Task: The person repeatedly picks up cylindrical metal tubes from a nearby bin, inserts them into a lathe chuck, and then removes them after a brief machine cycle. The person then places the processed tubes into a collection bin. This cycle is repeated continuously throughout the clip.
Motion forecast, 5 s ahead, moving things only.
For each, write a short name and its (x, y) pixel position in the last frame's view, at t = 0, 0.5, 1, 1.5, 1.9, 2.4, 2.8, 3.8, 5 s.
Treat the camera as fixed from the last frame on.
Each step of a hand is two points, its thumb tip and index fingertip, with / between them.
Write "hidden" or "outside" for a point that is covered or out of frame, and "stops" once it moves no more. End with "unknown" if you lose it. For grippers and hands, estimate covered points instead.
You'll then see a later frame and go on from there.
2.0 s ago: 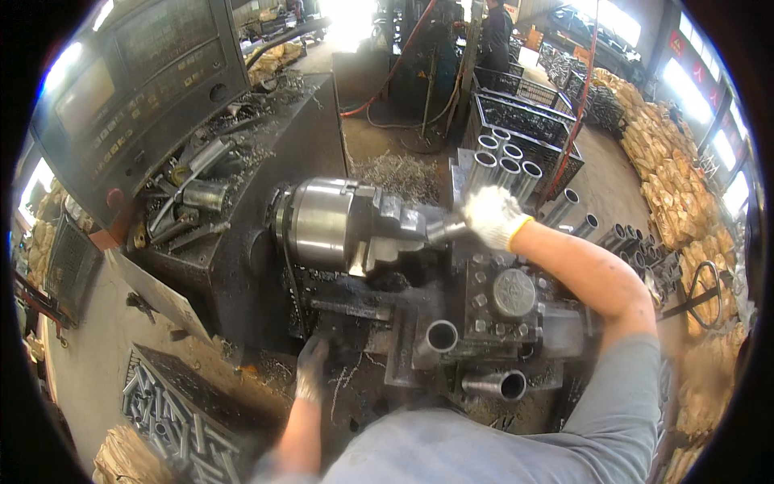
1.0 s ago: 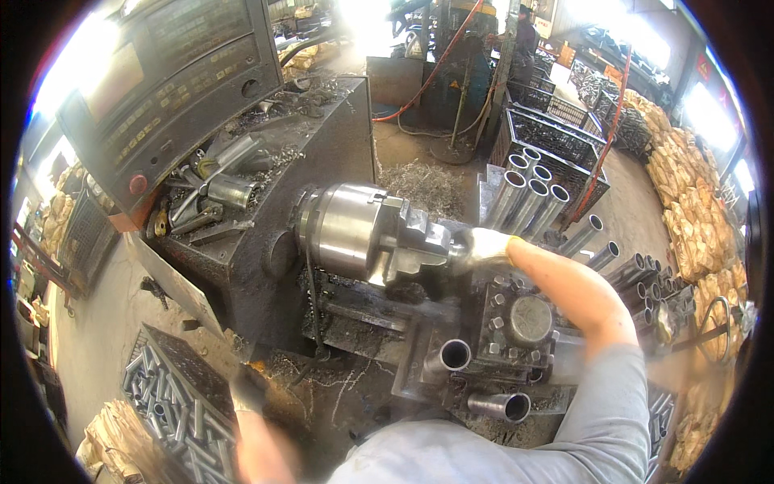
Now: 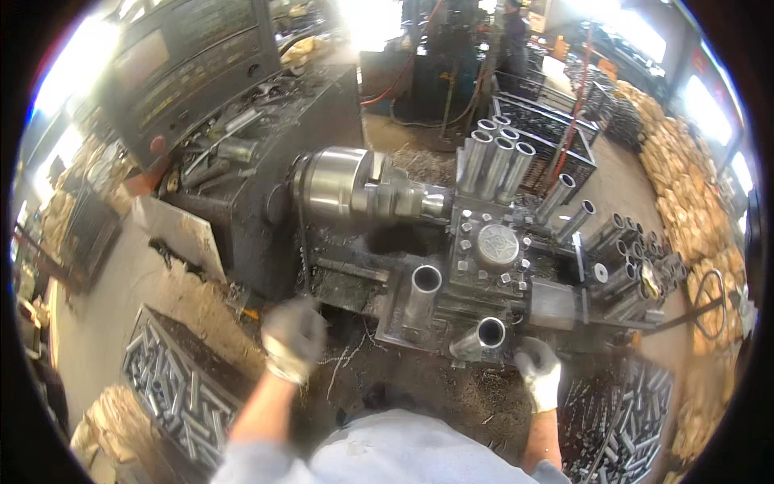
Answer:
steel tube: (479, 339) (417, 379) outside hidden hidden hidden hidden hidden hidden
left hand: (313, 301)/(305, 285) (335, 450)/(328, 445) outside outside outside unknown
right hand: (519, 357)/(526, 338) (413, 374)/(419, 366) outside outside unknown

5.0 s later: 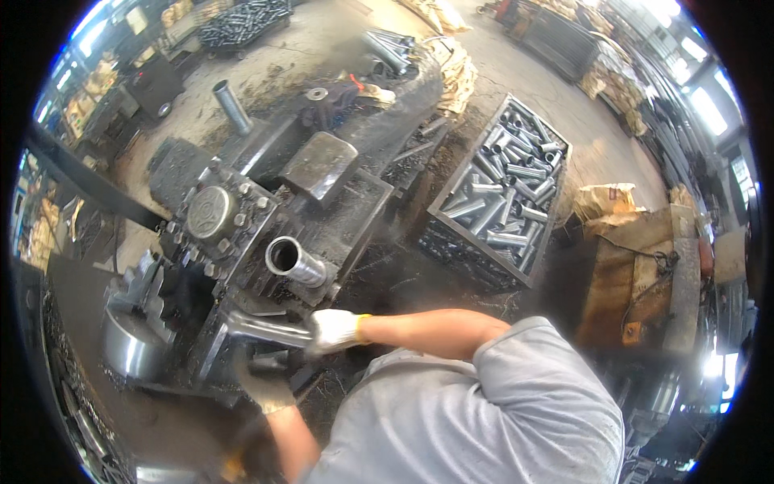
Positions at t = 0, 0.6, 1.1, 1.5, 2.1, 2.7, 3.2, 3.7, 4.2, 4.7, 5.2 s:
steel tube: (298, 263) (298, 263) (281, 267) (255, 388) (140, 308) (188, 231) (178, 236) (164, 254) (164, 254) hidden hidden
steel tube: (269, 329) (489, 169) hidden hidden hidden hidden hidden hidden hidden hidden hidden
left hand: (239, 350)/(252, 334) (231, 364)/(244, 355) (254, 364)/(274, 345) (225, 376)/(243, 358) (222, 289)/(220, 277) (279, 456)/(278, 453) (262, 475)/(270, 471) (243, 479)/(241, 483) (60, 340)/(39, 342) (416, 434)/(415, 436) (572, 383)/(567, 383)
right hand: (318, 355)/(324, 341) (476, 186)/(484, 193) (294, 295)/(283, 258) (282, 337)/(265, 311) (179, 299)/(141, 266) (212, 219)/(199, 211) (200, 238)/(189, 229) (220, 245)/(199, 244) (318, 333)/(305, 325) (355, 391)/(345, 390) (486, 482)/outside

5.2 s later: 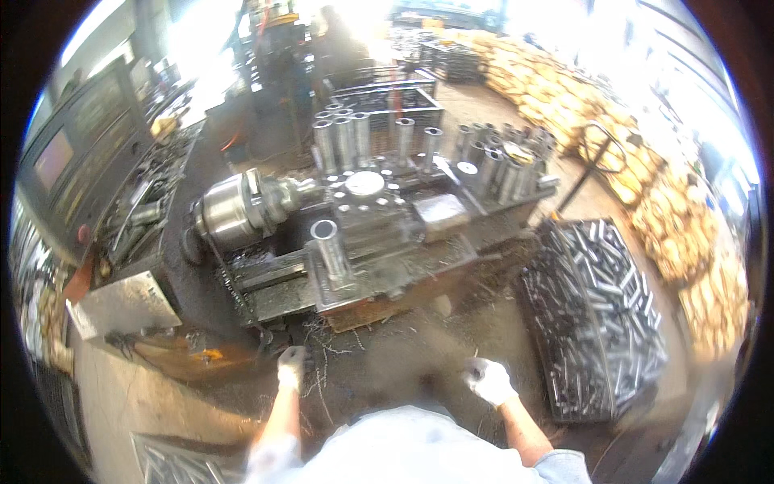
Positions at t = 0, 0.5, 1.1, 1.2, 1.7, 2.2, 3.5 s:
steel tube: (307, 189) (307, 189) (307, 189) (307, 189) (303, 186) (305, 184) (386, 253)
left hand: (301, 348)/(304, 350) (195, 375)/(207, 376) (308, 402)/(313, 404) (307, 409)/(312, 410) (302, 365)/(302, 367) (262, 284)/(233, 270) (334, 275)/(310, 256)
right hand: (465, 373)/(468, 361) (404, 204)/(395, 178) (331, 171)/(321, 167) (334, 123)/(327, 117) (319, 202)/(320, 196) (321, 207)/(326, 202) (390, 280)/(387, 272)

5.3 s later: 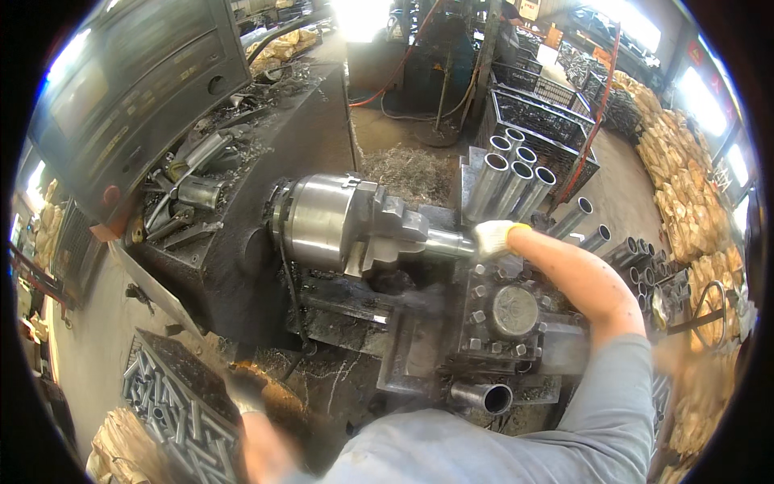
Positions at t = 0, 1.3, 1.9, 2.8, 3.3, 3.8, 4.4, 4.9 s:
steel tube: (481, 397) (481, 397) outside hidden hidden hidden hidden hidden
left hand: (223, 367)/(240, 372) (359, 419)/(355, 408) outside outside outside outside outside outside
right hand: (463, 268)/(475, 252) (507, 414)/(519, 388) (349, 482)/(352, 467) unknown

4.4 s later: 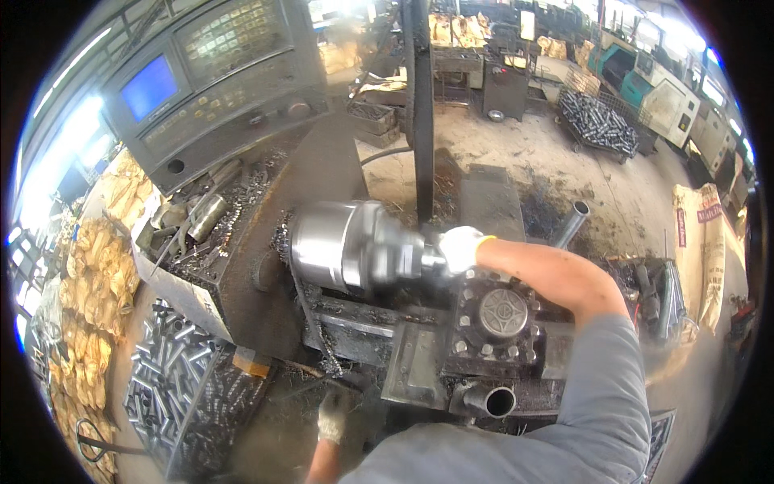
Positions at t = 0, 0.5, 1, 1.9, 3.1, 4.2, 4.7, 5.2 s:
steel tube: (489, 401) (489, 401) (489, 401) (489, 401) (369, 335) (439, 245) (432, 253) (432, 253)
steel tube: (434, 259) (471, 241) (394, 386) (645, 480) hidden hidden hidden hidden
left hand: (345, 395)/(345, 396) (336, 396)/(335, 390) (401, 373)/(412, 368) (370, 357)/(384, 362) (334, 320)/(368, 307) (244, 376)/(255, 380) (243, 374)/(242, 371) (276, 172)/(254, 133)
right hand: (448, 276)/(447, 255) (513, 250)/(514, 232) (397, 411)/(407, 390) (636, 462)/(631, 469) (370, 366)/(399, 341) (446, 271)/(447, 253) (507, 272)/(506, 244) (464, 392)/(462, 375)

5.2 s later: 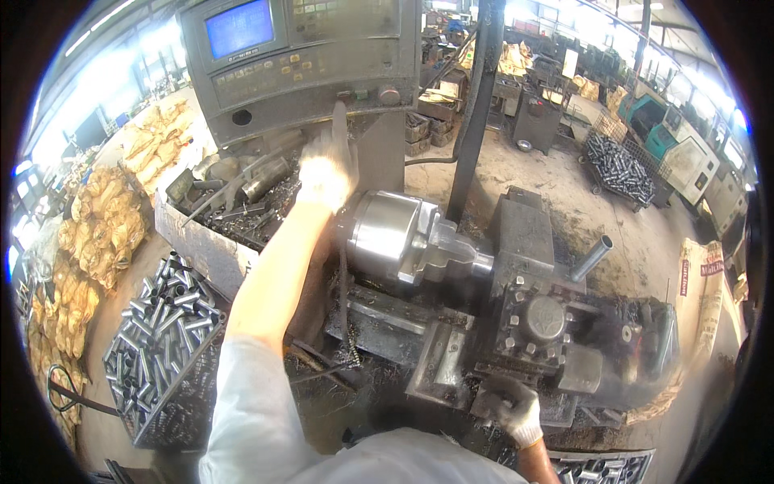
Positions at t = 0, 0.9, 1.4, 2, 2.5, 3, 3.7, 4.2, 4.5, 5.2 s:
left hand: (349, 152)/(337, 108) outside unknown
right hand: (491, 397)/(491, 381) (293, 478)/(284, 469) outside unknown

